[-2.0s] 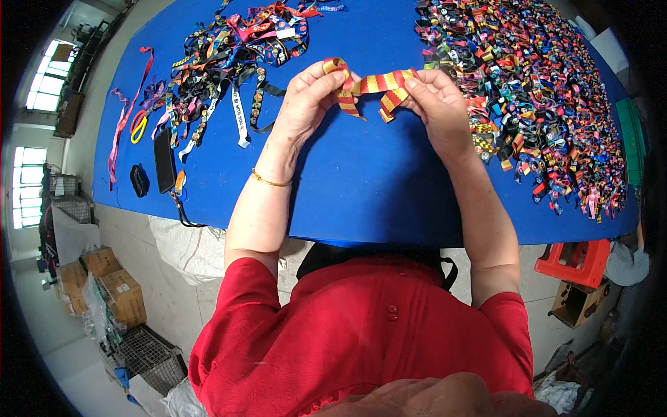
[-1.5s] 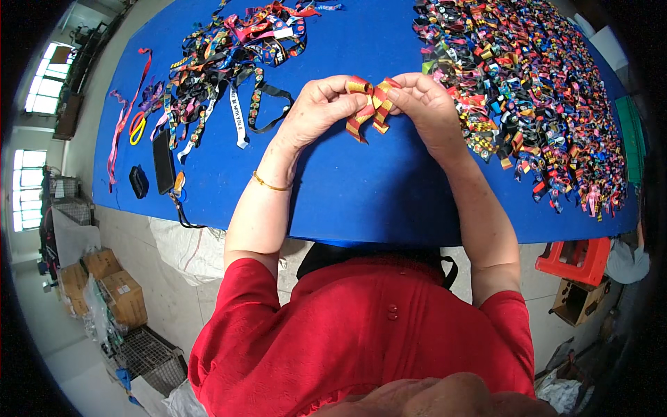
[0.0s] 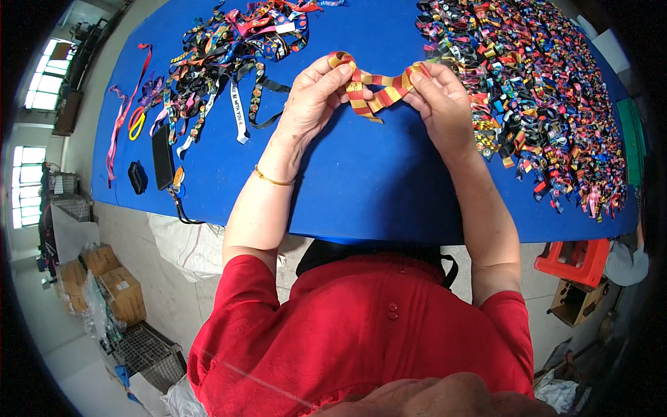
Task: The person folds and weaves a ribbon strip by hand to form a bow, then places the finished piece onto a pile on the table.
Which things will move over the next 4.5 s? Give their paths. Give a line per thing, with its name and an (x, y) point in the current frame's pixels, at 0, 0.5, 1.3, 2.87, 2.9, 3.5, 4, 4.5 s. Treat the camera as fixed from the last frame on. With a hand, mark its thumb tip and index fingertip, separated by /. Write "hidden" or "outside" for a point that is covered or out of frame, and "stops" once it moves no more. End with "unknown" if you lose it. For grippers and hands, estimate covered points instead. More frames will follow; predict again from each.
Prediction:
red and yellow striped ribbon: (377, 80) (373, 89) (374, 91) (382, 101) (383, 100) (386, 103) (384, 100) (377, 93)
left hand: (346, 67)/(355, 67) (350, 65)/(359, 72) (366, 83)/(375, 90) (387, 102)/(387, 99) (388, 102)/(387, 100) (381, 97)/(377, 94) (379, 88)/(376, 94) (369, 81)/(375, 88)
right hand: (418, 73)/(414, 67) (404, 84)/(403, 75) (397, 90)/(400, 71) (394, 92)/(391, 87) (394, 93)/(390, 88) (398, 83)/(389, 88) (393, 85)/(390, 95) (384, 102)/(382, 88)

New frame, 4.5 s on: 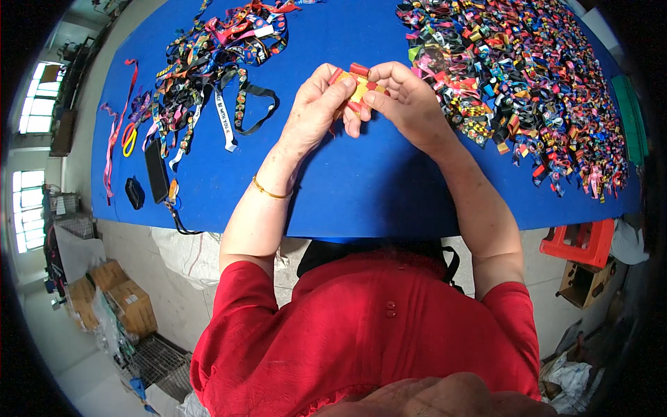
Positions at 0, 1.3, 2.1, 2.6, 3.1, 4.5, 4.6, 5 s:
red and yellow striped ribbon: (360, 89) (367, 103) (354, 90) (356, 88) (358, 96) (356, 96) stops
left hand: (350, 77)/(357, 83) (370, 93)/(364, 97) (351, 82)/(348, 87) (343, 78)/(340, 87) (347, 87)/(338, 91) (360, 105)/(340, 109) (352, 101)/(334, 107) (347, 102)/(328, 109)
right hand: (368, 97)/(365, 82) (369, 88)/(367, 93) (371, 98)/(372, 91) (373, 100)/(371, 92) (371, 106)/(367, 90) (361, 102)/(361, 88) (356, 108)/(356, 90) (354, 106)/(353, 85)

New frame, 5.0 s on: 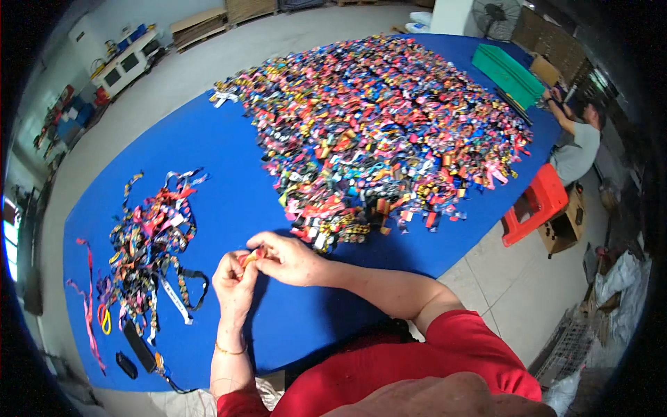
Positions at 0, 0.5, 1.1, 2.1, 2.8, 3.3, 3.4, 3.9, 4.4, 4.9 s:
red and yellow striped ribbon: (252, 256) (255, 255) (261, 254) (272, 253) (257, 245) (257, 264) (261, 267) (270, 277) stops
left hand: (252, 263)/(240, 274) (258, 260)/(245, 272) (250, 262)/(246, 269) (271, 264)/(265, 265) (253, 262)/(248, 235) (228, 251)/(251, 245) (247, 254)/(258, 249) (265, 264)/(268, 266) (264, 265)/(265, 269) (271, 268)/(269, 267)
right hand: (258, 264)/(251, 248) (258, 258)/(267, 255) (260, 244)/(263, 263) (272, 238)/(271, 246) (270, 234)/(270, 234) (265, 247)/(265, 246) (265, 251)/(265, 250) (267, 253)/(266, 253) (267, 257)/(265, 257) (269, 259)/(272, 258)

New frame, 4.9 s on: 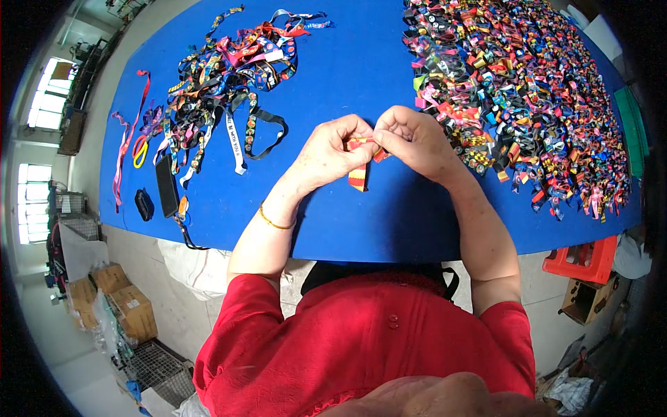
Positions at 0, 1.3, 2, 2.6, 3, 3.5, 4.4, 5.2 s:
red and yellow striped ribbon: (365, 152) (366, 147) (367, 149) (365, 141) (353, 131) (364, 134) (374, 153) (371, 136)
left hand: (374, 147)/(369, 146) (374, 150)/(366, 153) (370, 142)/(372, 143) (367, 135)/(371, 132) (350, 114)/(357, 119) (364, 123)/(364, 130) (377, 145)/(382, 144) (374, 146)/(368, 132)
right hand: (376, 136)/(379, 137) (379, 133)/(387, 135) (378, 136)/(378, 133) (379, 129)/(383, 126) (378, 133)/(378, 128) (385, 130)/(382, 131) (385, 125)/(383, 122) (377, 127)/(381, 130)

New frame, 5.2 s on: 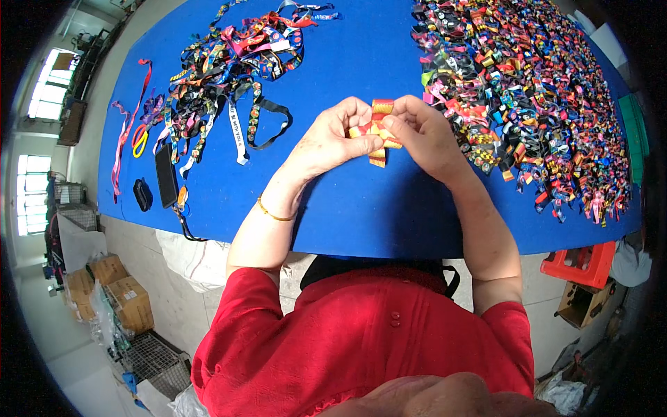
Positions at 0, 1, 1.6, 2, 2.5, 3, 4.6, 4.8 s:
red and yellow striped ribbon: (377, 129) (375, 107) (373, 115) (373, 116) (376, 119) (378, 121) (374, 121) (376, 116)
left hand: (380, 139)/(375, 125) (355, 97)/(364, 99) (357, 104)/(366, 102) (363, 106)/(370, 100) (366, 110)/(371, 100) (372, 115)/(377, 107) (366, 115)/(369, 109) (365, 110)/(362, 98)
right hand: (384, 120)/(388, 124) (396, 111)/(386, 114) (394, 117)/(385, 127) (386, 118)/(381, 126) (389, 111)/(384, 116) (385, 114)/(385, 107) (382, 119)/(385, 124) (384, 116)/(388, 120)

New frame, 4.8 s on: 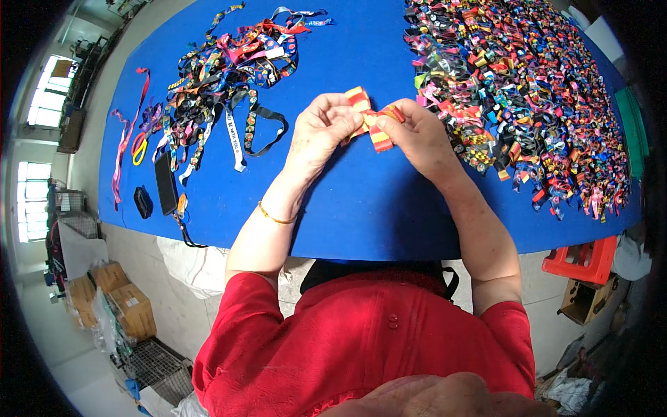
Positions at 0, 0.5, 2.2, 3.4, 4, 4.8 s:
left hand: (359, 115)/(356, 103) (362, 116)/(371, 114) (363, 123)/(368, 121) (357, 114)/(358, 112) (369, 125)/(367, 119) (363, 120)/(360, 126)
right hand: (378, 120)/(382, 124) (386, 109)/(374, 118) (381, 121)/(383, 124) (388, 114)/(382, 114) (381, 119)/(381, 122) (388, 114)/(389, 117)

